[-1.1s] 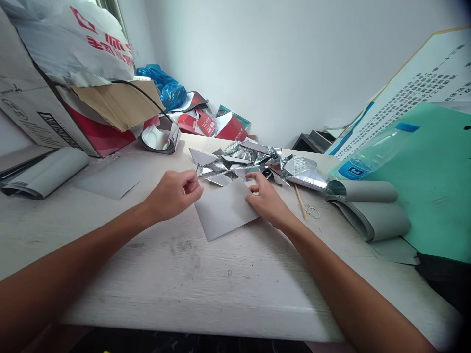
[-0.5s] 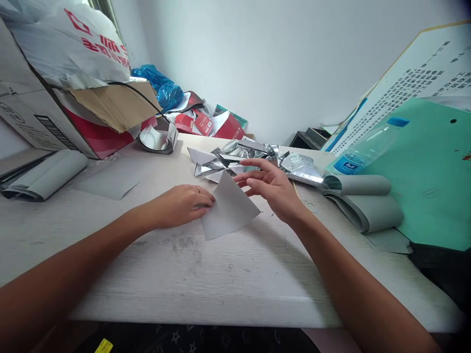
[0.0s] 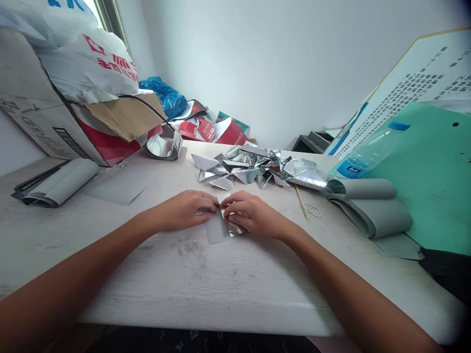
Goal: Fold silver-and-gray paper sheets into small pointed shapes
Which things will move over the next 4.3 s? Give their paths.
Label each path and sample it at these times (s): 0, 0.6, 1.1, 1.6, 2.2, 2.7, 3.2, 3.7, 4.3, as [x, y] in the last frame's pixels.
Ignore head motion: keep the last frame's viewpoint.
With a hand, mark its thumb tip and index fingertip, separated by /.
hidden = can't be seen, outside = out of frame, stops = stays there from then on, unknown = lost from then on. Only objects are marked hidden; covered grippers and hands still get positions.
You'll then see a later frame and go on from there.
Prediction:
left hand: [210, 214]/[218, 217] [211, 213]/[219, 216] [215, 212]/[217, 216] [219, 222]/[220, 209] [215, 224]/[222, 210] [213, 224]/[223, 216] stops
right hand: [229, 215]/[224, 221] [227, 214]/[226, 219] [227, 215]/[226, 217] [226, 223]/[223, 211] [223, 230]/[222, 212] [222, 231]/[226, 217] [223, 228]/[224, 213] [225, 209]/[225, 205] [235, 206]/[234, 210]

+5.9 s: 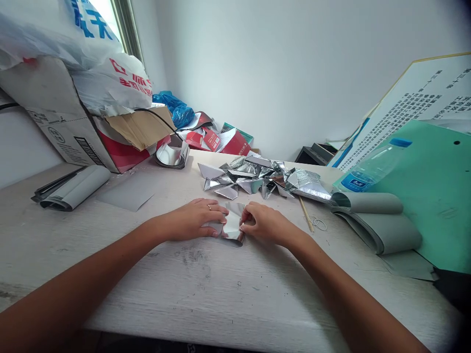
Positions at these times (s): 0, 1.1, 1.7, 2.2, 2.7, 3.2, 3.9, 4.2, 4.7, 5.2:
left hand: [217, 234]/[225, 228] [216, 233]/[225, 227] [223, 225]/[226, 226] [222, 229]/[224, 225] [219, 228]/[226, 221] [220, 228]/[222, 212] [214, 219]/[213, 223] [211, 219]/[210, 222] [205, 219]/[208, 224] [211, 218]/[210, 224]
right hand: [244, 227]/[244, 225] [241, 245]/[243, 221] [241, 247]/[245, 226] [234, 244]/[246, 227] [239, 223]/[243, 226] [237, 228]/[239, 224] [242, 227]/[245, 230] stops

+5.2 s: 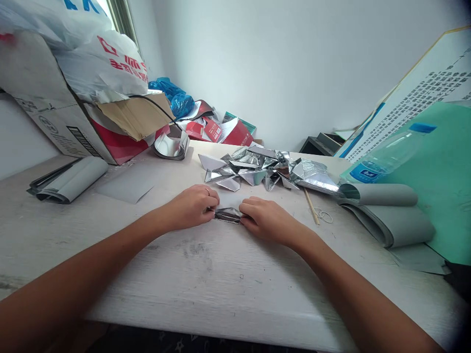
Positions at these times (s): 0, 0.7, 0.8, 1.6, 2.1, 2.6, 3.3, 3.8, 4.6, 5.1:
silver-and-gray paper sheet: [229, 210] [229, 211] [229, 211] [226, 221] [227, 225] [228, 223] [229, 223] [225, 226] stops
left hand: [212, 210]/[212, 216] [206, 212]/[207, 218] [206, 212]/[207, 218] [217, 211]/[219, 209] [220, 219]/[215, 217] [225, 236]/[218, 217] [231, 245]/[222, 213] [222, 224]/[222, 216] [218, 229]/[219, 216] [214, 228]/[218, 213]
right hand: [245, 218]/[250, 223] [248, 219]/[249, 227] [247, 219]/[250, 229] [242, 243]/[240, 248] [233, 259]/[240, 264] [241, 239]/[232, 246] [237, 202]/[225, 197] [229, 224]/[217, 215] [223, 229]/[218, 220] [222, 228]/[218, 222]

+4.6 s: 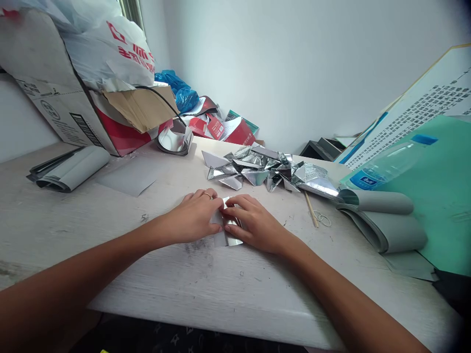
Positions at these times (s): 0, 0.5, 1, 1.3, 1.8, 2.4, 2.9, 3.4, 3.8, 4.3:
left hand: [220, 226]/[220, 214] [216, 225]/[220, 211] [217, 224]/[217, 214] [216, 224]/[220, 216] [216, 224]/[223, 218] [217, 225]/[223, 216] [218, 222]/[222, 219] [225, 230]/[223, 223] stops
right hand: [225, 226]/[221, 217] [224, 225]/[220, 219] [224, 225]/[221, 219] [224, 225]/[224, 217] [225, 225]/[225, 219] [226, 226]/[226, 220] [226, 224]/[225, 220] [225, 225]/[223, 216] [226, 223]/[225, 216] [233, 222]/[229, 222]

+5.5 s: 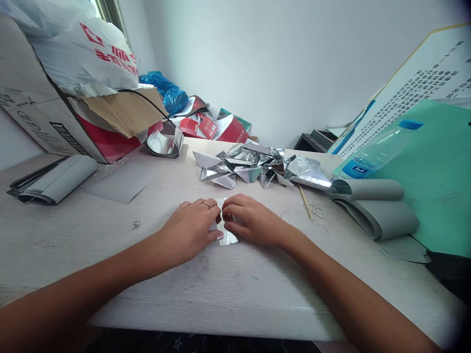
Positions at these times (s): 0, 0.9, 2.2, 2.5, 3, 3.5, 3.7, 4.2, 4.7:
silver-and-gray paper sheet: [224, 226] [225, 226] [226, 222] [226, 221] [226, 222] [223, 218] [227, 215] [235, 223] [225, 225]
left hand: [221, 231]/[218, 225] [220, 232]/[218, 224] [223, 236]/[218, 224] [222, 237]/[217, 223] [223, 240]/[217, 217] [222, 229]/[214, 211] [221, 224]/[215, 216] [227, 225]/[229, 226] [220, 222]/[225, 224]
right hand: [226, 223]/[223, 222] [230, 220]/[227, 223] [234, 221]/[231, 220] [237, 233]/[227, 207] [240, 243]/[226, 201] [230, 225]/[231, 210] [240, 215]/[244, 210] [243, 221]/[248, 214] [238, 213]/[235, 205]

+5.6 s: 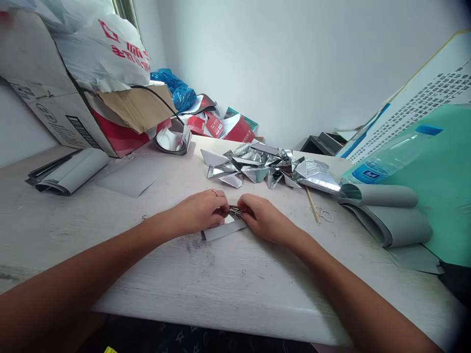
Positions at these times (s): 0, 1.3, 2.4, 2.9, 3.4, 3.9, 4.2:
silver-and-gray paper sheet: [225, 223] [232, 216] [232, 214] [223, 230] [229, 218] stops
left hand: [222, 218]/[227, 218] [222, 217]/[227, 221] [198, 225]/[232, 223] [214, 220]/[223, 227] [224, 214]/[219, 223] [223, 215]/[218, 221] [223, 215]/[220, 217]
right hand: [245, 212]/[243, 214] [248, 215]/[237, 223] [259, 218]/[248, 220] [255, 201]/[250, 205] [243, 232]/[235, 230] [245, 225]/[236, 230] [241, 226]/[231, 233]

